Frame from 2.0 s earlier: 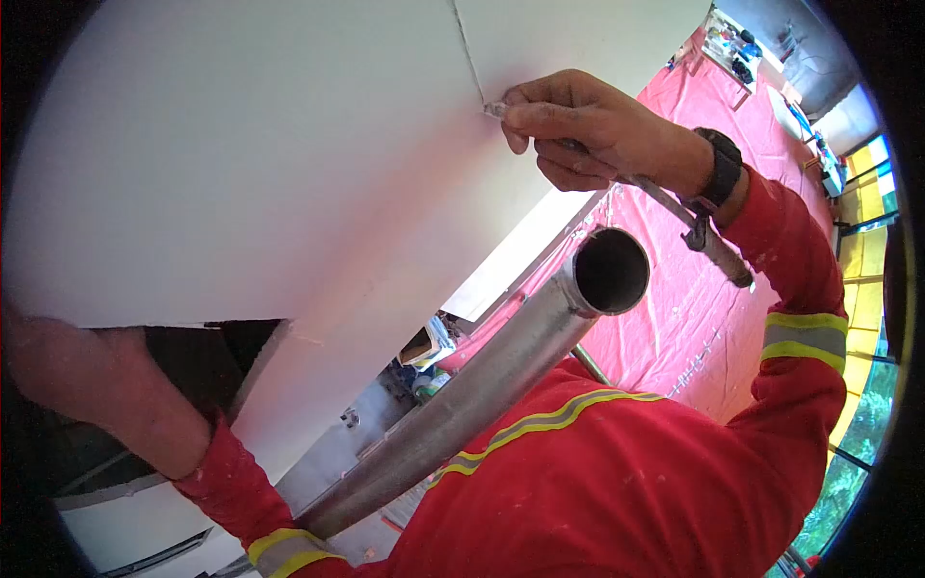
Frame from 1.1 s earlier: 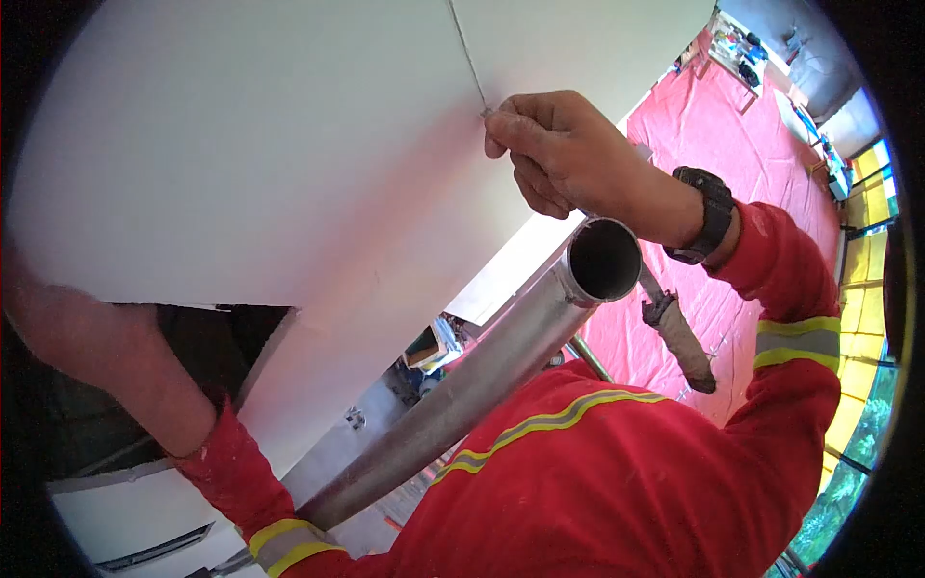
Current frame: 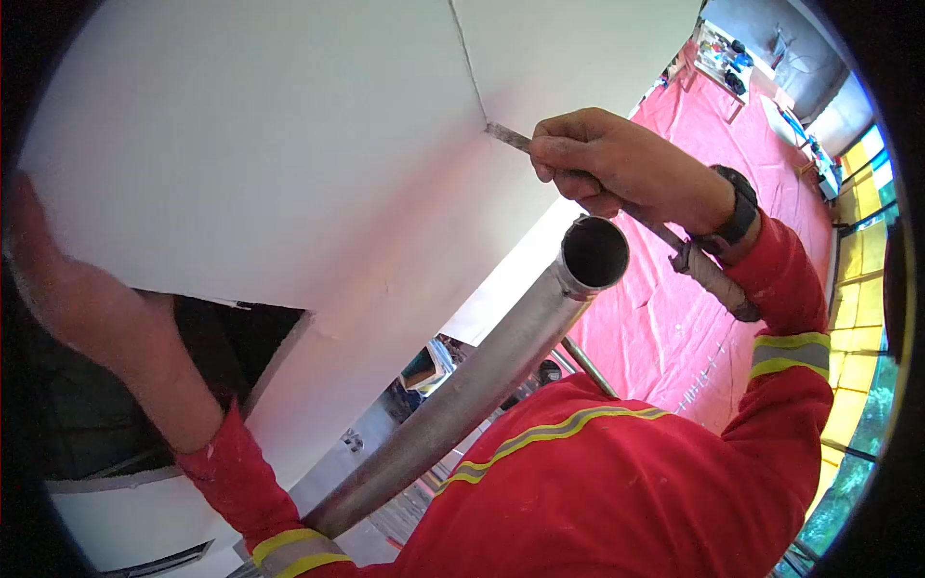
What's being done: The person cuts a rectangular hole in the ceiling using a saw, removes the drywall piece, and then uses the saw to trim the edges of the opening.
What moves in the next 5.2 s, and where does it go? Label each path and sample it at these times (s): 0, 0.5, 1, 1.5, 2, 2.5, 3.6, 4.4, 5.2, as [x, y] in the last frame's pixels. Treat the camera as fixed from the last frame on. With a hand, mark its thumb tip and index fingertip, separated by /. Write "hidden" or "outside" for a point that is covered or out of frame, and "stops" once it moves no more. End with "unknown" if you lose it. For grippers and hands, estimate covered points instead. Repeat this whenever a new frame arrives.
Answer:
hand saw blade with cloth-wrapped handle: [643, 220] [645, 242] [648, 168] [649, 170] [631, 214] [612, 219] [570, 170] [544, 156] [488, 161]
right hand: [533, 146]/[552, 180] [520, 149]/[539, 183] [533, 137]/[557, 157] [518, 132]/[550, 154] [494, 134]/[515, 168] [670, 277]/[637, 236] [607, 191]/[585, 178] [565, 149]/[542, 144] [511, 169]/[490, 156]

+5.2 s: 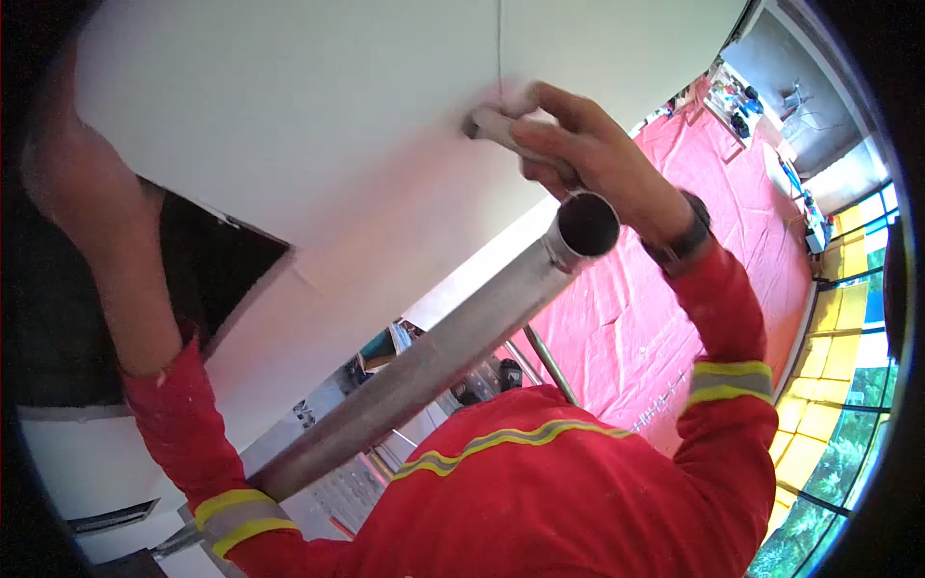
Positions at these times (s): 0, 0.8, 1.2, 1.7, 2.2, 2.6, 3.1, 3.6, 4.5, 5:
hand saw blade with cloth-wrapped handle: [499, 129] [501, 139] [498, 136] [496, 144] [557, 166] [563, 166] [532, 162] [490, 159] [484, 159] [534, 170]
right hand: [520, 139]/[501, 126] [534, 152]/[509, 135] [524, 128]/[509, 135] [530, 138]/[512, 132] [603, 166]/[587, 163] [613, 168]/[603, 169] [582, 161]/[565, 160] [522, 168]/[508, 163] [510, 158]/[495, 154] [576, 167]/[555, 162]

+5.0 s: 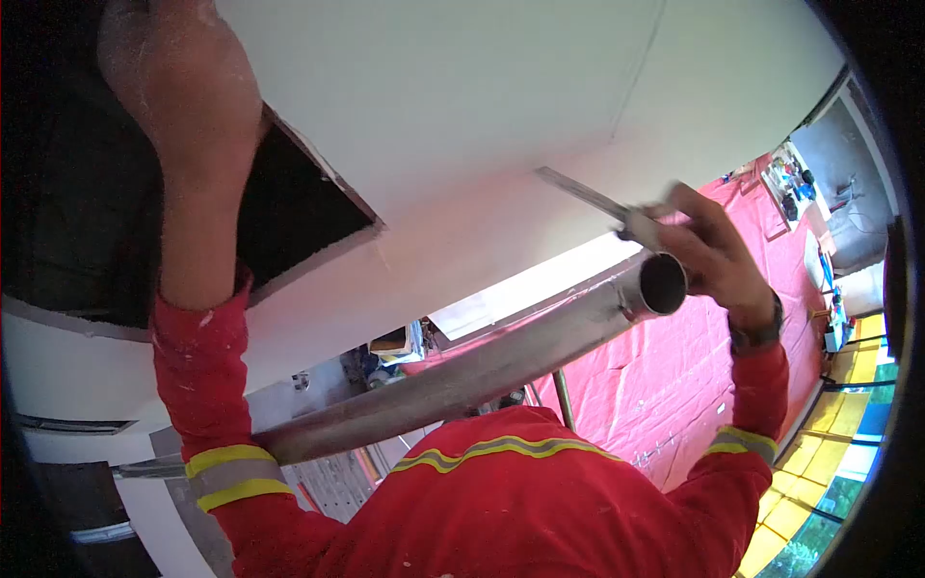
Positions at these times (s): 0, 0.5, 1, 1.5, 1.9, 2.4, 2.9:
hand saw blade with cloth-wrapped handle: [624, 217] [651, 226] [666, 230] [649, 374] [637, 383] [592, 420] [581, 427]
right hand: [663, 226]/[644, 214] [704, 249]/[692, 243] [729, 237]/[713, 229] [696, 464]/[699, 432] [663, 467]/[657, 430] [610, 500]/[609, 460] [592, 508]/[594, 468]

